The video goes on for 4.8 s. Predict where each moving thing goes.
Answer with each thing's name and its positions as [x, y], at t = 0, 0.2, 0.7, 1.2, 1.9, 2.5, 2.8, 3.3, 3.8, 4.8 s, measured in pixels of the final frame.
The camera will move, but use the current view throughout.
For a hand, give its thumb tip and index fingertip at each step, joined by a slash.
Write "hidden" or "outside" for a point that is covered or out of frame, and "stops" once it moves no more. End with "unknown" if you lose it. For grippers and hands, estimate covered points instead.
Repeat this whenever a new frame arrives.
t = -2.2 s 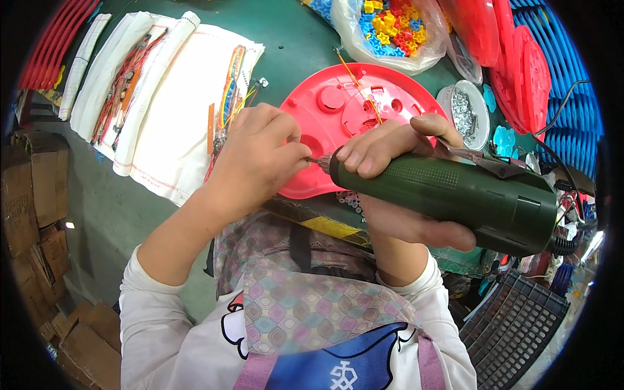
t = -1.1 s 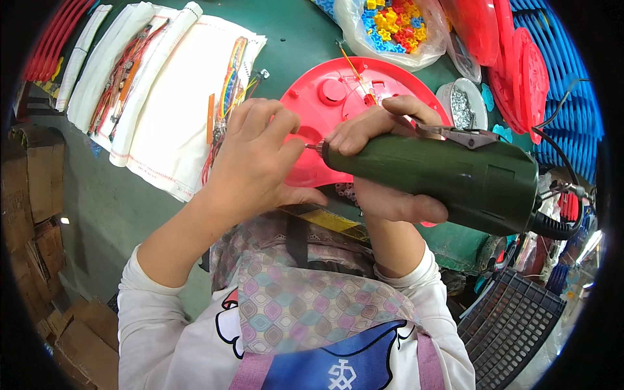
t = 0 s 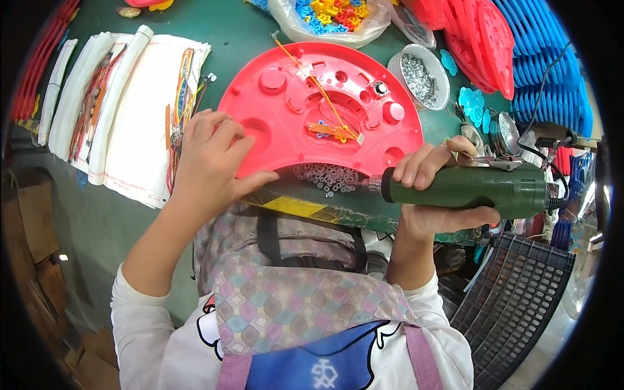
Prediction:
green electric screwdriver: [466, 188] [472, 184] [503, 113] [515, 113] [513, 96] [516, 86] [509, 90] [511, 77] [500, 63] [521, 136]
left hand: [266, 171]/[247, 142] [277, 145]/[272, 128] [404, 73]/[408, 72] [402, 98]/[406, 92] [374, 94]/[379, 84] [376, 98]/[386, 83] [366, 100]/[369, 86] [366, 100]/[368, 88] [368, 97]/[371, 87] [384, 119]/[391, 104]
right hand: [499, 236]/[455, 132] [502, 228]/[460, 136] [490, 95]/[487, 93] [513, 124]/[495, 99] [518, 130]/[489, 83] [499, 119]/[479, 80] [492, 111]/[476, 80] [479, 95]/[463, 71] [444, 73]/[426, 46] [526, 190]/[507, 117]

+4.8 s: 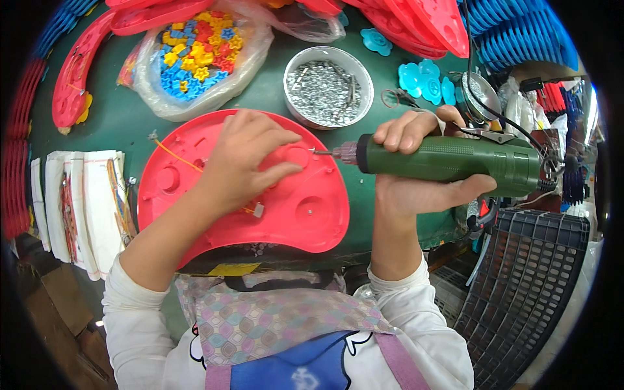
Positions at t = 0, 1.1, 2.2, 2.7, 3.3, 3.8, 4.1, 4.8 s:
green electric screwdriver: [450, 161] [395, 144] [466, 185] [432, 128] stops
left hand: [290, 162]/[291, 143] [260, 152]/[255, 138] [200, 159]/[201, 145] [193, 194]/[189, 188] [227, 175]/[235, 197] [207, 177]/[200, 164] [212, 178]/[197, 157] [226, 169]/[219, 151]
right hand: [498, 203]/[445, 107] [432, 190]/[354, 76] [486, 186]/[455, 153] [257, 212]/[241, 173] [241, 177]/[228, 164] [227, 173]/[216, 166] [221, 162]/[217, 158] [245, 136]/[241, 136]

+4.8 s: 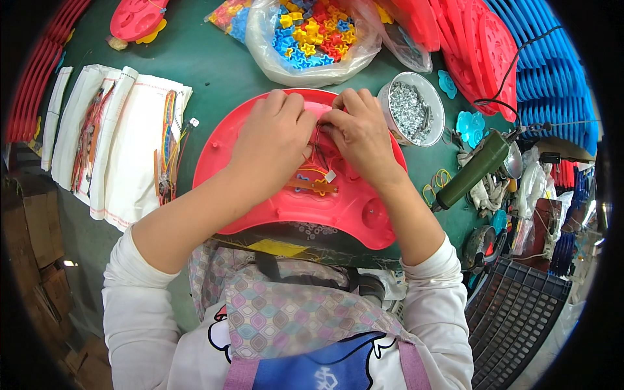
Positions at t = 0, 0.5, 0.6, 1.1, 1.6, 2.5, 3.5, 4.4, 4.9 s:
red curved plastic toy panel: [306, 162] [306, 162] [306, 162] [300, 158] outside outside stops
red curved plastic toy panel: hidden hidden hidden outside outside outside outside outside [295, 36]
yellow plastic flower: hidden hidden hidden hidden hidden hidden [224, 169] [221, 182] [221, 182]
turquoise plastic flower: hidden hidden hidden hidden hidden hidden hidden [376, 179] [381, 203]
left hand: [299, 148]/[302, 128] [308, 144]/[320, 128] [301, 148]/[316, 125] [194, 156]/[199, 135] [109, 18]/[96, 18] [357, 31]/[364, 18] [222, 183]/[231, 160] outside [122, 47]/[139, 41]
right hand: [329, 123]/[327, 122] [353, 152]/[353, 148] [353, 151]/[355, 147] [348, 159]/[358, 145] [365, 157]/[365, 127] outside outside [386, 171]/[381, 159] [418, 186]/[402, 151]

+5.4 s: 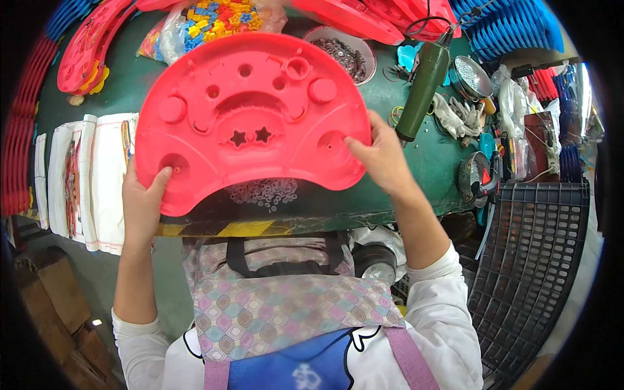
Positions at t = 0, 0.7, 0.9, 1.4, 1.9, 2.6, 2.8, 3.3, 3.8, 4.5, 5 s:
red curved plastic toy panel: [251, 117] [254, 131] [258, 134] [249, 133] [248, 136] [236, 143] [237, 142] [237, 140] [240, 140] stops
small blue star button: hidden hidden hidden hidden hidden hidden hidden hidden hidden [184, 48] [232, 151]
left hand: [167, 167]/[155, 148] [175, 181]/[160, 171] [177, 185]/[162, 175] [181, 176]/[164, 163] [203, 180]/[182, 152] [192, 131]/[206, 133] [194, 139]/[211, 135] [210, 126]/[219, 120] [210, 123]/[206, 121] [188, 56]/[180, 45] [232, 164]/[225, 151]
right hand: [344, 140]/[344, 115] [337, 152]/[344, 126] [342, 152]/[347, 125] [344, 151]/[346, 123] [343, 148]/[351, 99] [253, 209]/[234, 138] [255, 209]/[234, 141] unknown

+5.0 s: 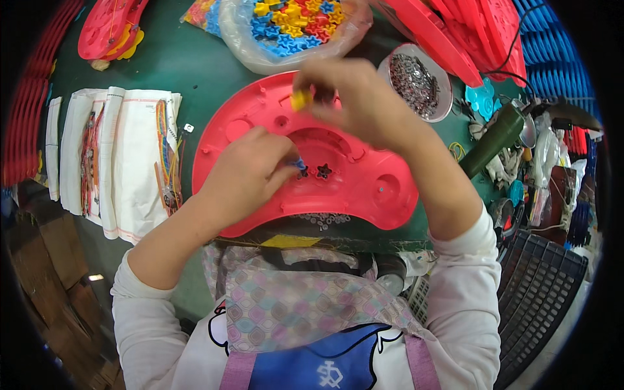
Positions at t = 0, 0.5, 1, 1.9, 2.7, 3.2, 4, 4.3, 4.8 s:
small yellow star button: [301, 98] [323, 171] stops
left hand: [293, 174]/[289, 159] [298, 178]/[303, 162] [302, 244]/[305, 234] [301, 188]/[302, 179] [293, 160]/[293, 152] [294, 161]/[292, 155] [296, 160]/[293, 153] [297, 159]/[293, 151] [295, 159]/[293, 145]
right hand: [307, 107]/[300, 88] [325, 174]/[323, 160] [338, 240]/[336, 232] [331, 166]/[328, 159] [330, 162]/[329, 151] [328, 184]/[334, 168] [321, 202]/[324, 190] [317, 204]/[321, 191] [315, 204]/[319, 191]

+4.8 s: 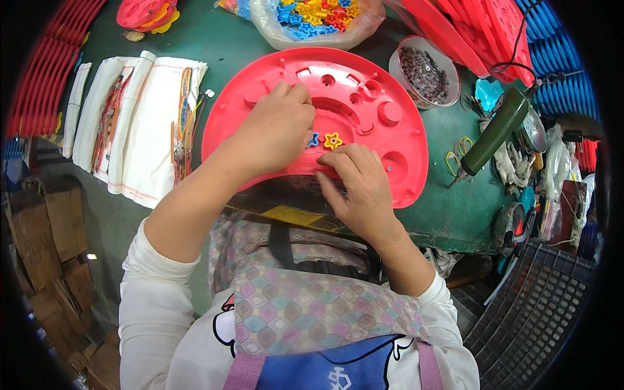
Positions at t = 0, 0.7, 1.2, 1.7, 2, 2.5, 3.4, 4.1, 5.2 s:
orange circuit board with wires: hidden hidden [181, 154] [185, 159] [181, 166] [190, 132] [250, 128] [258, 172] [333, 141]
wire harness with round speaker: hidden hidden [163, 173] [157, 176] [122, 180] [83, 180] [166, 157] stops
left hand: [304, 135]/[303, 122] [228, 104]/[218, 95] [157, 154]/[163, 162] [142, 166]/[153, 169] [105, 170]/[121, 166] [70, 157]/[75, 155] [225, 97]/[224, 90] [257, 137]/[244, 131] [314, 144]/[313, 135]
right hand: [320, 177]/[325, 161] [335, 178]/[335, 163] [205, 237]/[194, 196] [178, 181]/[184, 154] [182, 186]/[175, 160] [177, 141]/[165, 127] [275, 180]/[250, 164] [271, 212]/[258, 201] [497, 136]/[487, 130]

